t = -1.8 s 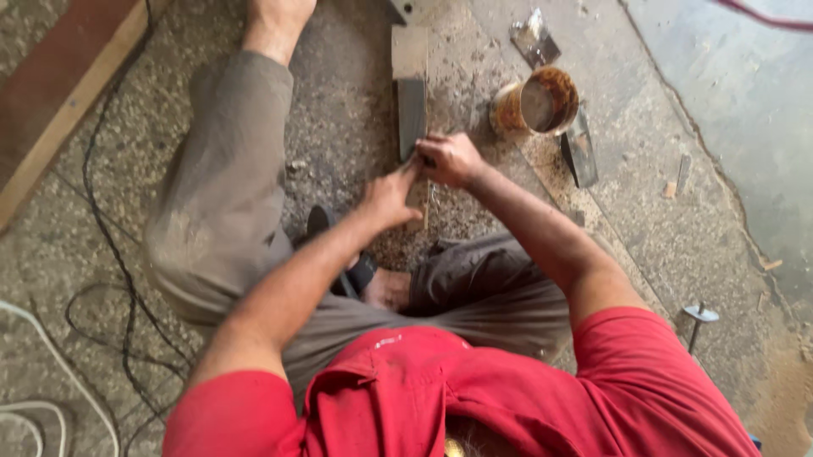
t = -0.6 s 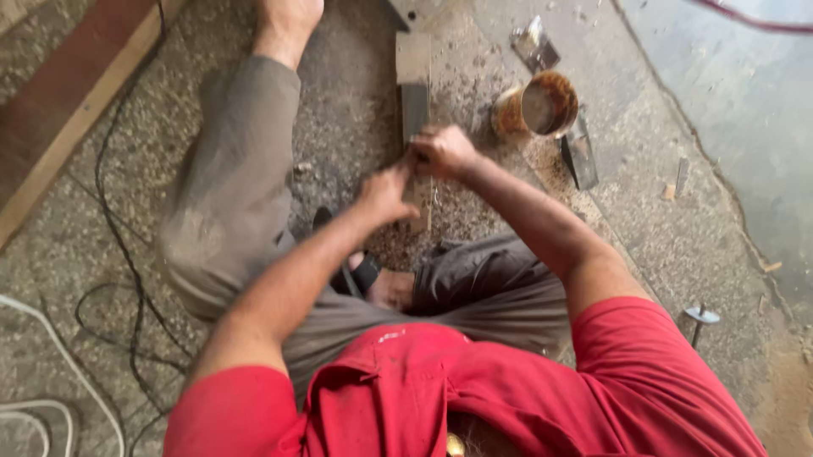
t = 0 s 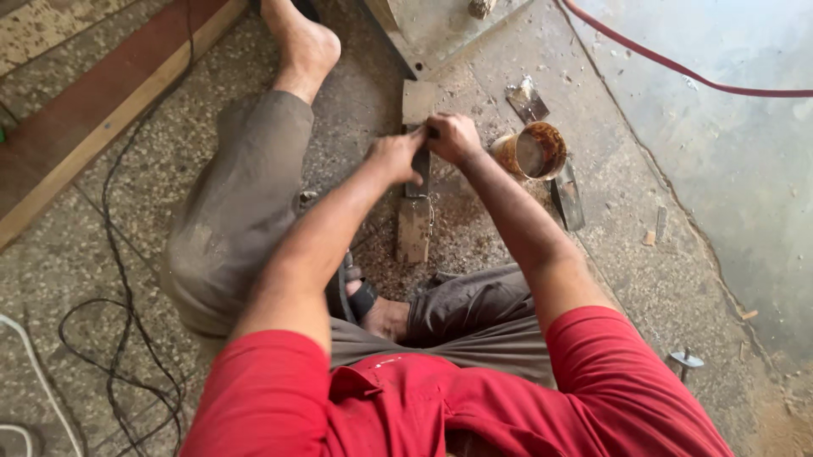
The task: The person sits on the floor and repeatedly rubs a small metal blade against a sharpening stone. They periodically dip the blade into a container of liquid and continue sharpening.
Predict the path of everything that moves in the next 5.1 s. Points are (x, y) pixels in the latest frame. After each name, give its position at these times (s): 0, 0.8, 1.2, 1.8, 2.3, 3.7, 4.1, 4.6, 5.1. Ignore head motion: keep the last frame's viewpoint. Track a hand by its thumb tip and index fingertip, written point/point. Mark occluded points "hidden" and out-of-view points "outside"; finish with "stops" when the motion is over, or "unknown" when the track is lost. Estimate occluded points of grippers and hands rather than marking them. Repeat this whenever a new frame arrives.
small metal blade: (428, 132) (429, 123) (429, 124) (419, 173) (417, 165) (425, 125) (423, 125) (415, 181) (428, 135)
left hand: (415, 195)/(417, 135) (411, 189)/(419, 129) (417, 192)/(416, 136) (417, 204)/(417, 145) (422, 199)/(418, 137) (420, 191)/(416, 141) (422, 194)/(415, 135) (425, 190)/(413, 130) (421, 152)/(417, 104)
right hand: (420, 149)/(425, 143) (423, 146)/(427, 133) (417, 140)/(423, 137) (417, 145)/(422, 145) (418, 140)/(420, 139) (422, 143)/(424, 138) (417, 139)/(421, 133) (415, 153)/(414, 145) (438, 139)/(433, 129)

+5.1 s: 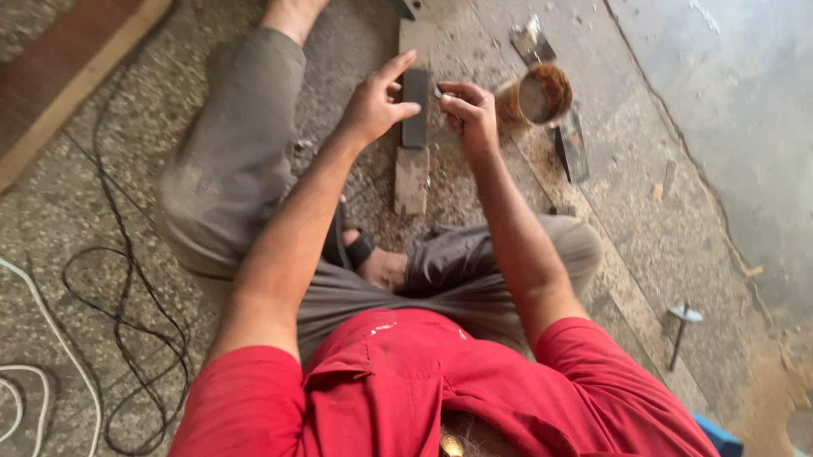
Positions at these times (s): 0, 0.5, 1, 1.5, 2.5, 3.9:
small metal blade: (440, 95) (461, 154) (486, 155) (458, 135) (420, 160) (415, 126)
left hand: (432, 114)/(430, 60) (461, 144)/(461, 143) (482, 142)/(483, 141) (429, 133)/(428, 131) (407, 188)/(406, 139) (415, 171)/(408, 117)
right hand: (450, 100)/(445, 89) (483, 155)/(443, 156) (509, 150)/(474, 152) (470, 140)/(470, 134) (441, 156)/(418, 130) (437, 142)/(416, 107)

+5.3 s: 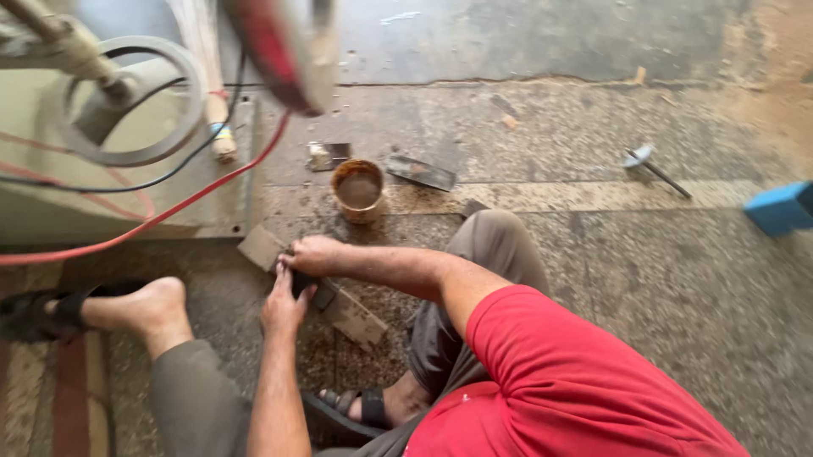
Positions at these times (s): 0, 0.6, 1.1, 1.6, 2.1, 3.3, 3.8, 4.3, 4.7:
small metal blade: (291, 268) (318, 304) (320, 276) (288, 260) (287, 271) (275, 266) (303, 294) (320, 300) (321, 299)
left hand: (329, 299)/(294, 271) (327, 308)/(288, 282) (332, 304)/(299, 276) (320, 285)/(281, 263) (318, 291)/(278, 270) (309, 296)/(276, 276) (325, 303)/(283, 286) (326, 302)/(285, 284) (321, 301)/(279, 280)
right hand: (312, 278)/(293, 269) (322, 286)/(288, 274) (331, 272)/(298, 261) (311, 266)/(278, 253) (313, 275)/(278, 259) (307, 272)/(270, 260) (317, 283)/(279, 276) (320, 279)/(282, 278) (321, 280)/(285, 280)

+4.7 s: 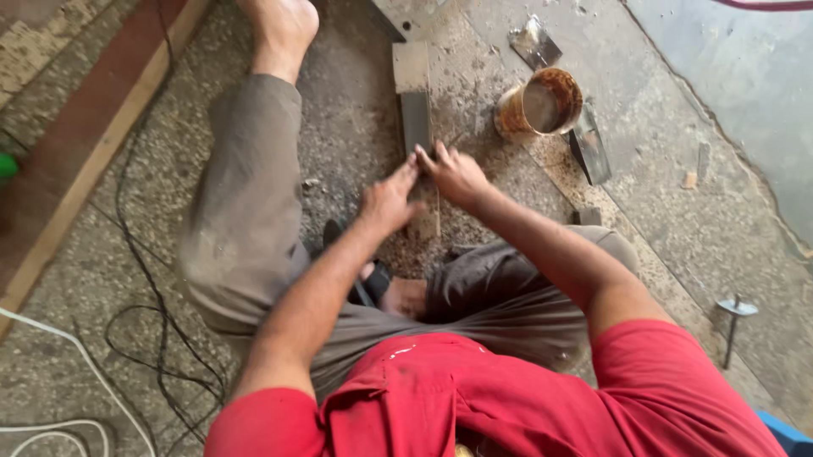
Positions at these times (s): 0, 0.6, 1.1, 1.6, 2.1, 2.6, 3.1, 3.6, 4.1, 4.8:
small metal blade: (422, 166) (415, 97) (415, 128) (421, 162) (419, 111) (419, 132) (424, 135) (421, 128) (425, 111) (423, 167)
left hand: (421, 168)/(412, 116) (417, 153)/(407, 106) (417, 154)/(406, 109) (416, 167)/(407, 117) (423, 158)/(414, 113) (422, 174)/(418, 138) (418, 173)/(417, 129) (430, 174)/(419, 127) (423, 168)/(414, 110) (424, 195)/(415, 138)
right hand: (433, 152)/(413, 121) (428, 127)/(418, 91) (432, 135)/(414, 101) (435, 142)/(413, 112) (433, 139)/(419, 103) (435, 142)/(420, 127) (427, 143)/(431, 101) (420, 130)/(412, 107) (420, 121)/(416, 107) (411, 138)/(409, 130)

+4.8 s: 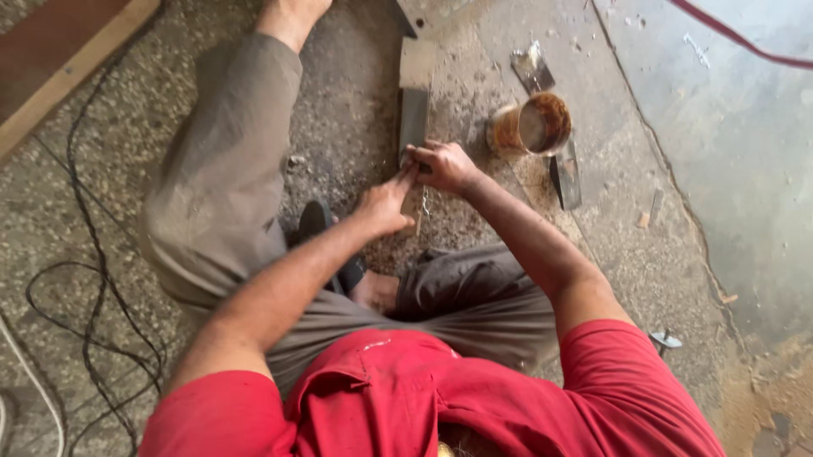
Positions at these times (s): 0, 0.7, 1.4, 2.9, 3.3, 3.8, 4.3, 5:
small metal blade: (418, 165) (422, 111) (430, 91) (428, 121) (430, 121) (437, 90) (428, 105) (431, 91)
left hand: (413, 192)/(415, 135) (420, 164)/(420, 101) (417, 163)/(418, 100) (420, 180)/(417, 111) (424, 173)/(425, 102) (418, 167)/(424, 94) (419, 178)/(419, 105) (415, 166)/(419, 100)
right hand: (413, 134)/(412, 127) (418, 123)/(418, 111) (418, 116)/(422, 108) (420, 119)/(420, 113) (426, 118)/(423, 108) (424, 112)/(427, 104) (426, 116)/(428, 107) (420, 113)/(426, 105)

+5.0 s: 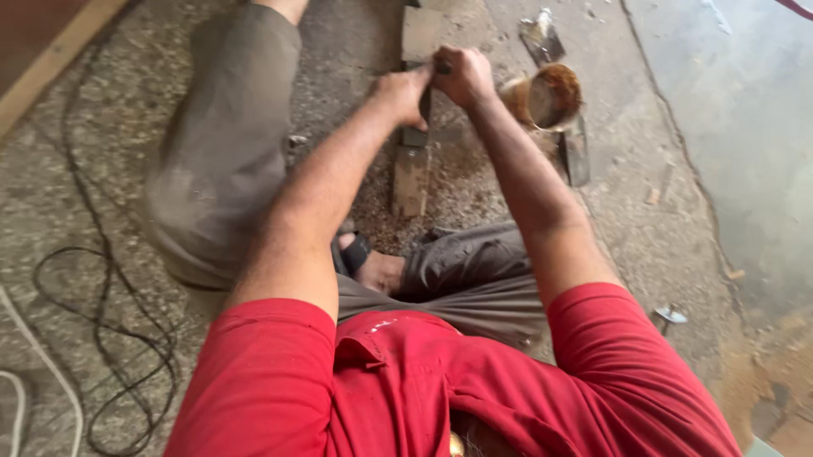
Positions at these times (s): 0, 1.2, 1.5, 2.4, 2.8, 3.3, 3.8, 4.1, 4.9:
small metal blade: (438, 69) (511, 158) (525, 159) hidden hidden (440, 102) (432, 130) (430, 106) (428, 115)
left hand: (420, 148)/(426, 78) (513, 135)/(516, 131) (516, 163)/(524, 152) (451, 133)/(450, 127) (436, 120)/(435, 108) (422, 121)/(427, 109) (419, 160)/(419, 117) (416, 153)/(423, 108) (414, 153)/(419, 99)
right hand: (426, 92)/(432, 84) (536, 162)/(509, 146) (544, 158)/(516, 150) (553, 79)/(554, 80) (553, 90)/(555, 78) (439, 112)/(440, 83) (429, 114)/(427, 98) (426, 111)/(426, 97) (424, 108)/(424, 96)

